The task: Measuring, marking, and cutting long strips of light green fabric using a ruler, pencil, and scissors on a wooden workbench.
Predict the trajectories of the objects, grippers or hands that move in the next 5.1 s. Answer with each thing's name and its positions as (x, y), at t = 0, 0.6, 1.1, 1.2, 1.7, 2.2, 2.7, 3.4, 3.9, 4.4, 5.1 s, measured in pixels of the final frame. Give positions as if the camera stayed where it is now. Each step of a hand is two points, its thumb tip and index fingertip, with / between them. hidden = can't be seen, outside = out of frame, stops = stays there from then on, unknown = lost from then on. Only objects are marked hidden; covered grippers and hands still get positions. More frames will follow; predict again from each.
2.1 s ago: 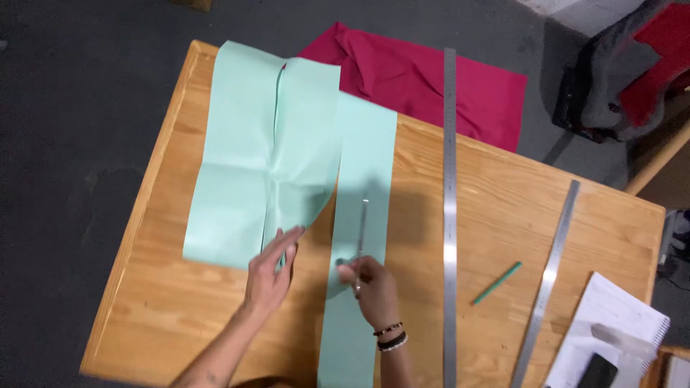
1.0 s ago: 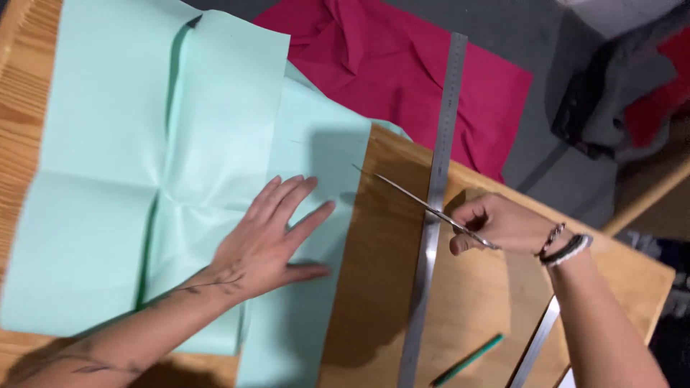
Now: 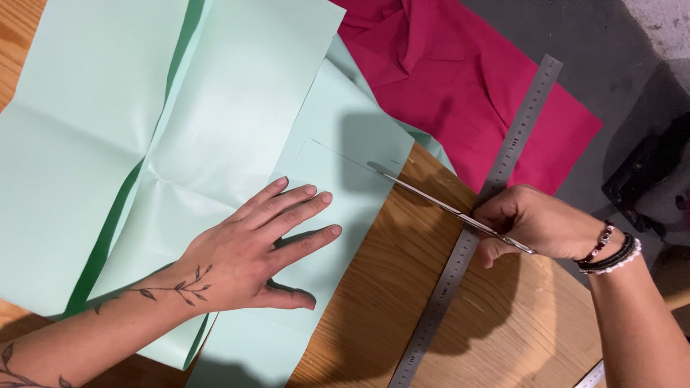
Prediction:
metal scissors: (461, 217) (463, 216) (464, 216) (458, 214) (457, 212) (446, 206) (428, 197) (416, 186) (414, 183) (408, 179) (383, 275)
light green fabric strip: (296, 275) (296, 275) (296, 275) (296, 275) (296, 275) (296, 275) (296, 275) (296, 275) (296, 275) (296, 275) (283, 255)
left hand: (317, 311)/(338, 231) (318, 309)/(338, 230) (318, 313)/(337, 230) (318, 313)/(337, 231) (318, 316)/(336, 227) (317, 319)/(334, 228) (315, 322)/(335, 229) (315, 318)/(335, 227) (314, 318)/(335, 227) (313, 323)/(336, 233) (295, 279)/(308, 225)
right hand: (473, 262)/(492, 260) (472, 261)/(490, 261) (473, 261)/(486, 261) (470, 262)/(482, 263) (467, 259)/(482, 260) (453, 253)/(490, 241) (440, 244)/(453, 245) (424, 231)/(446, 230) (417, 229)/(460, 216) (407, 224)/(453, 216) (363, 329)/(378, 322)

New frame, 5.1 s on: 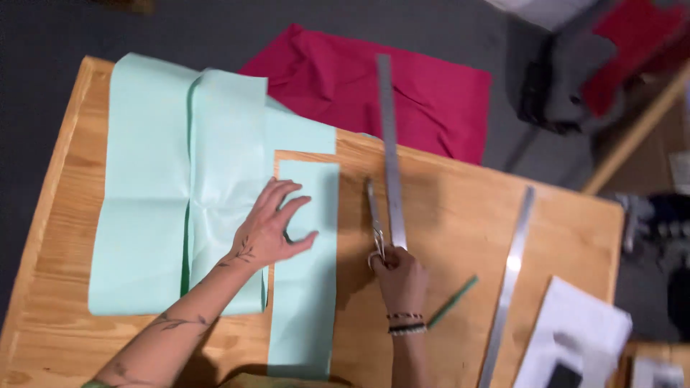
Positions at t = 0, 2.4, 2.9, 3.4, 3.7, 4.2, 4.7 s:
metal scissors: (376, 228) hidden hidden hidden (378, 214) stops
large light green fabric sheet: (183, 189) hidden hidden hidden (227, 178) (212, 236) (192, 215)
light green fabric strip: (305, 264) outside outside outside hidden hidden hidden
right hand: (375, 258)/(383, 251) outside outside outside outside outside/(315, 384) (244, 304)/(264, 312)

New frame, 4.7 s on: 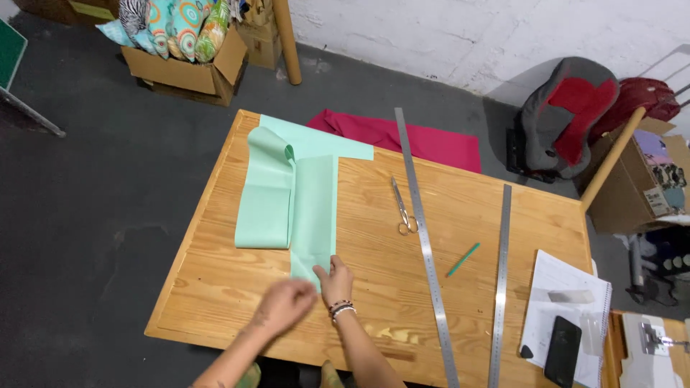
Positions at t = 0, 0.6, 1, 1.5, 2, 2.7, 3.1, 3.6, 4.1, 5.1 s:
metal scissors: (402, 210) (402, 210) (402, 210) (402, 202) (402, 269) outside outside outside outside outside
large light green fabric sheet: (293, 194) (311, 213) (330, 243) (318, 263) (308, 267) (319, 286) (310, 288) (308, 285) (310, 289) (307, 294)
left hand: (313, 294)/(310, 302) (335, 257)/(342, 250) (344, 356)/(345, 365) (351, 378)/(354, 385) outside/(351, 348) outside/(348, 348) outside/(336, 343) outside/(330, 340) outside/(328, 338) (327, 369)/(334, 326)
right hand: (315, 267)/(329, 273) (317, 346)/(315, 326) (490, 319)/(492, 317) (405, 219)/(403, 214) (394, 291)/(429, 293) outside outside outside outside outside

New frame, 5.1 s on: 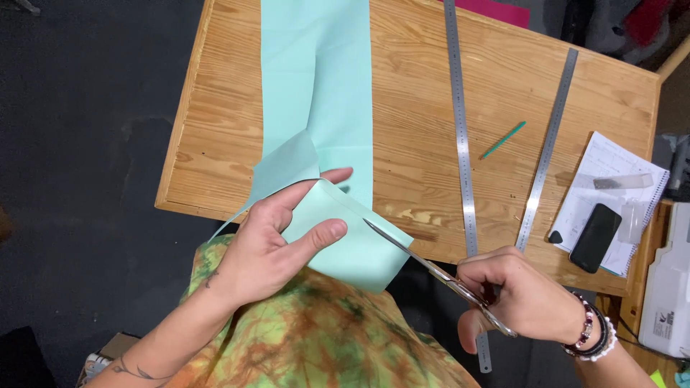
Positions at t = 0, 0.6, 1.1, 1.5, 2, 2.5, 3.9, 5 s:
metal scissors: (440, 275) (425, 269) (422, 270) (419, 268) (421, 273) (445, 271) (439, 281) (398, 236)
large light green fabric sheet: (318, 138) (304, 141) (307, 143) (309, 147) (309, 150) (310, 149) (304, 133) (321, 117)
left hand: (345, 223)/(353, 181) (350, 240)/(353, 198) (350, 243)/(350, 189) (357, 251)/(362, 198) (357, 254)/(359, 188) (359, 255)/(358, 229) (368, 260)/(359, 175) (256, 189)/(216, 164)
right hand: (444, 337)/(502, 295) (424, 331)/(471, 281) (415, 329)/(470, 294) (418, 332)/(469, 290) (416, 338)/(468, 294) (480, 329)/(497, 300) (441, 324)/(508, 319) (369, 255)/(394, 246)

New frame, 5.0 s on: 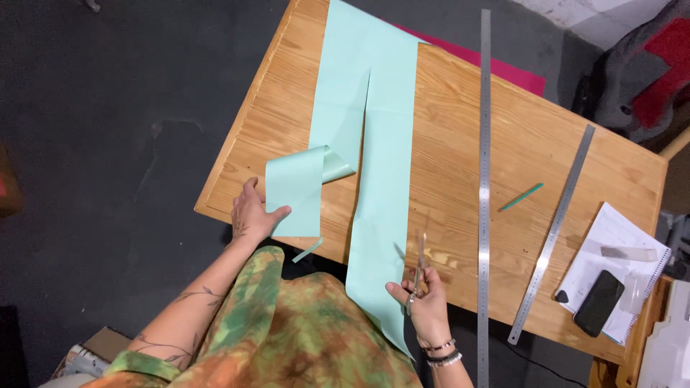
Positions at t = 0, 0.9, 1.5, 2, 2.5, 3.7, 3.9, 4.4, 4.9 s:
metal scissors: (418, 272) (403, 260) outside (483, 343) (482, 334) (471, 330) (473, 330) (456, 338) (451, 348)
large light green fabric sheet: (361, 151) (375, 196) (379, 233) (374, 245) (379, 246) (377, 247) (377, 247) (390, 231) (389, 227)
left hand: (288, 207)/(254, 178) (370, 281)/(369, 272) (381, 325)/(377, 321) (388, 332)/(401, 293) (388, 335)/(400, 284) (382, 327)/(387, 262) (384, 325)/(389, 261) (364, 306)/(357, 318) (395, 314)/(358, 320)
right hand: (389, 287)/(413, 281) (388, 270)/(401, 277) outside outside/(521, 368) outside/(531, 362) outside/(536, 354) outside/(537, 353) outside/(516, 359) outside/(491, 369)

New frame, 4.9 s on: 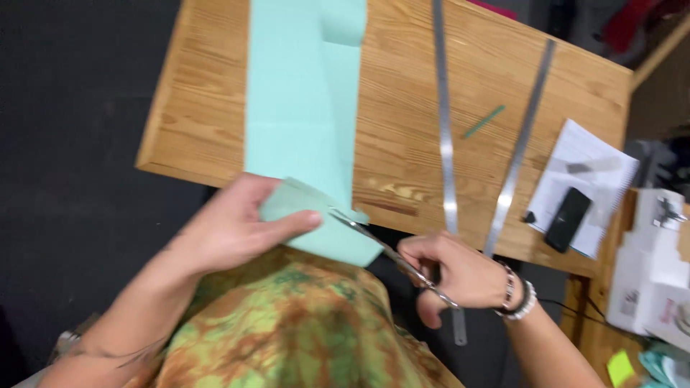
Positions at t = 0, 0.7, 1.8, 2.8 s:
metal scissors: (397, 258) (367, 252) (363, 243) (337, 236)
large light green fabric sheet: (302, 124) (278, 121) (288, 126) (306, 117)
left hand: (320, 216)/(281, 226) (306, 219)/(256, 223) (321, 225)/(302, 234) (319, 232)/(304, 240)
right hand: (415, 326)/(435, 270) (367, 298)/(404, 268) (391, 270)/(397, 261) (347, 295)/(370, 266)

